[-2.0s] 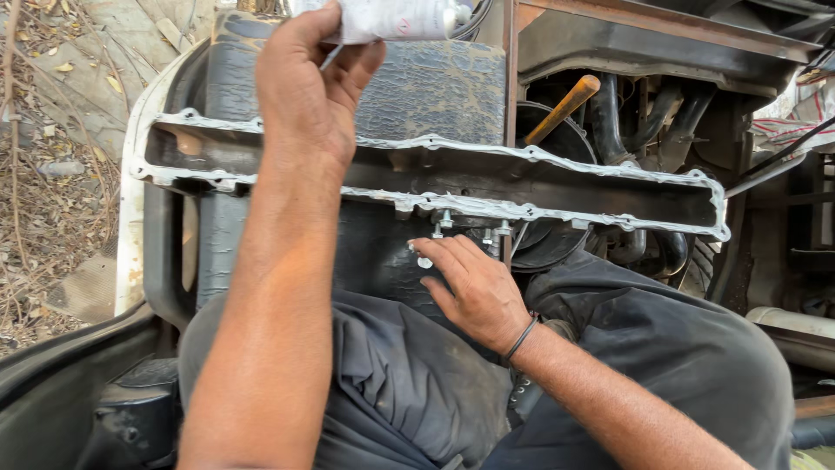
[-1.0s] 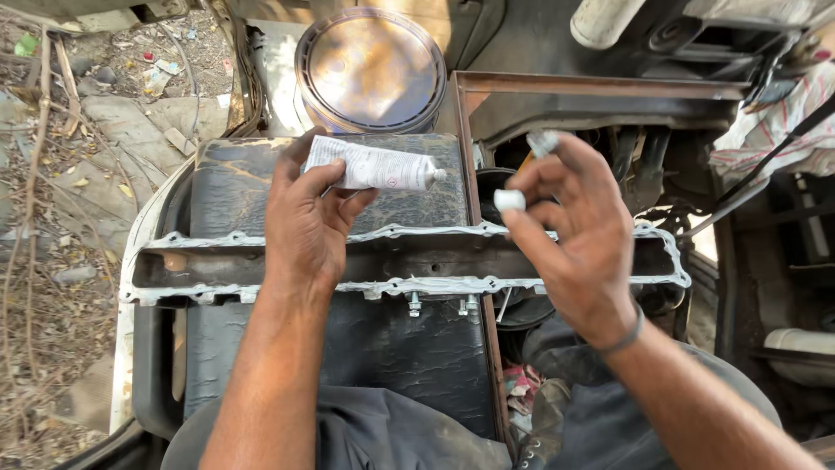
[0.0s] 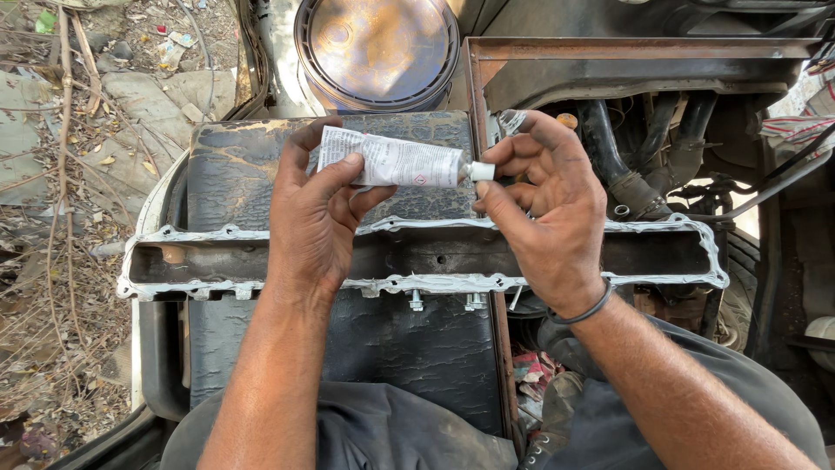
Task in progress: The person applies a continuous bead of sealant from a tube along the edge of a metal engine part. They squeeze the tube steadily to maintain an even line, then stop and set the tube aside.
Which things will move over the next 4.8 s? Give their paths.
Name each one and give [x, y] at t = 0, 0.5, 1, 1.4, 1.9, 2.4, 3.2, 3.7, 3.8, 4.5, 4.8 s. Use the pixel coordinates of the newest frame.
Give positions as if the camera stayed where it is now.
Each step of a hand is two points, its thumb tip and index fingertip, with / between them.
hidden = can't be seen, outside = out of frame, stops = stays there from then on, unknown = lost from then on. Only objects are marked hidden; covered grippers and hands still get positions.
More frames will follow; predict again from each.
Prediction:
white sealant tube: [391, 161] [394, 160] [394, 160] [396, 161] [392, 157] [404, 158] [498, 344] [512, 259] stops
small white tube cap: [481, 171] [486, 181] [485, 180] [485, 185] [482, 171] [498, 176] [545, 329] hidden hidden hidden hidden
left hand: [353, 158]/[334, 122] [355, 160]/[330, 114] [356, 161]/[329, 116] [358, 160]/[334, 114] [354, 157]/[328, 114] [372, 166]/[334, 113] [471, 345]/[459, 332] [475, 300]/[475, 307] [434, 288]/[447, 301] [269, 262]/[303, 254] [288, 267]/[319, 254]
right hand: [486, 185]/[521, 114] [502, 167]/[514, 120] [507, 169]/[516, 113] [506, 167]/[508, 120] [503, 171]/[515, 113] [522, 163]/[532, 106] outside outside/[821, 113] outside/[801, 112] [774, 167]/[716, 175] [792, 179]/[709, 172]

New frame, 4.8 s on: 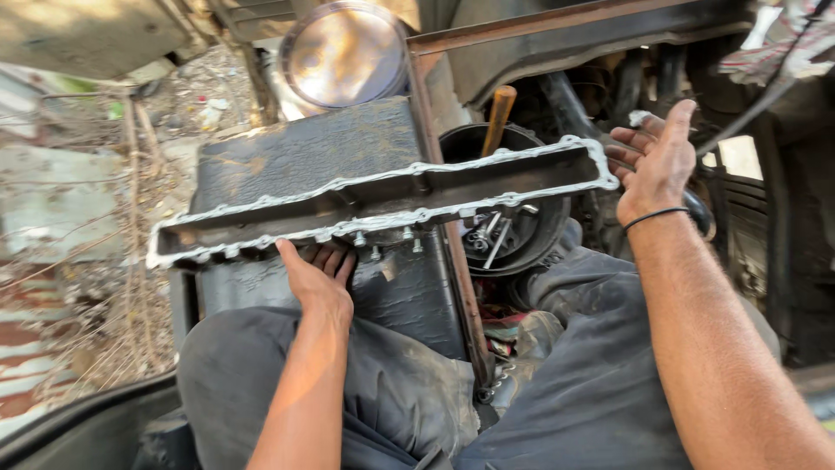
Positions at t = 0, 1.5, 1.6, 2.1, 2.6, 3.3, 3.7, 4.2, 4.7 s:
left hand: [276, 243]/[310, 239] [325, 251]/[316, 242] stops
right hand: [690, 103]/[634, 117] [632, 184]/[603, 157] [632, 191]/[605, 163] [642, 215]/[614, 182] [639, 216]/[613, 187] [588, 200]/[584, 167] [597, 190]/[590, 162] [628, 169]/[598, 145] [642, 202]/[614, 177]

